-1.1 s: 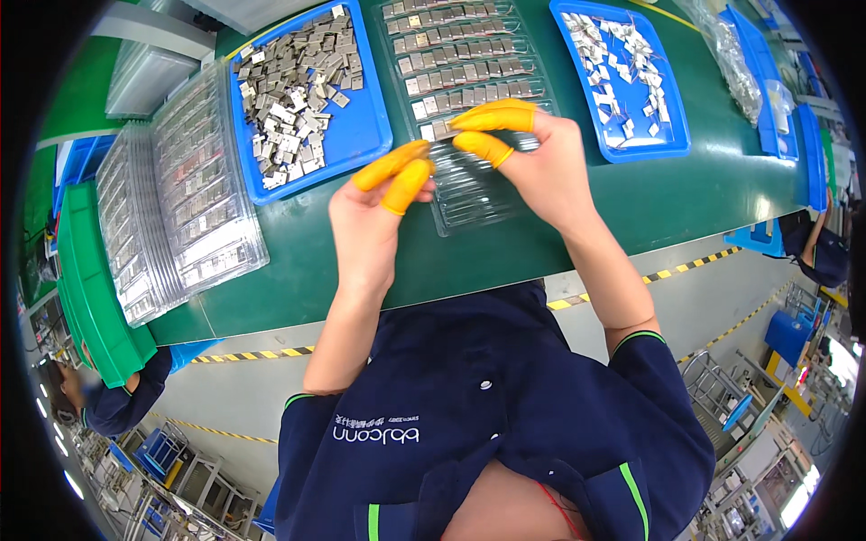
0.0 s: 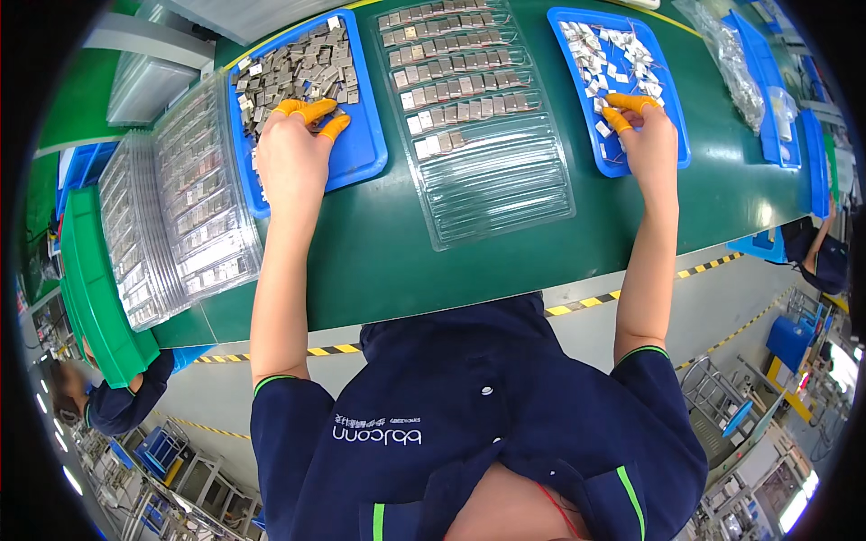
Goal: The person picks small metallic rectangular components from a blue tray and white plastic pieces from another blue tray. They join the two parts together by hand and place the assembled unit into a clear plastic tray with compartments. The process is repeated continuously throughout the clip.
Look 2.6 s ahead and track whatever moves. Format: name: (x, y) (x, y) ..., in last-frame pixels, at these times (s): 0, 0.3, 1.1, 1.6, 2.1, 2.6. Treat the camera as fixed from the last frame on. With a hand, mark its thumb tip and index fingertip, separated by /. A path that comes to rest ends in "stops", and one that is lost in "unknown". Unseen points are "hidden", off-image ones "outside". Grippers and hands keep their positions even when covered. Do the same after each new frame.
small rectangular metal shell: hidden hidden (445, 149) (454, 160) (463, 171) (465, 187)
small white plastic insert: hidden hidden (463, 144) (471, 157) (478, 172) hidden
left hand: (337, 120)/(314, 117) (323, 113)/(310, 104) (435, 165)/(427, 135) (442, 173)/(442, 145) (450, 179)/(449, 154) (442, 196)/(452, 175)
right hand: (611, 113)/(618, 102) (626, 102)/(631, 92) (483, 152)/(482, 127) (491, 163)/(489, 142) (493, 182)/(489, 156) (476, 202)/(471, 176)

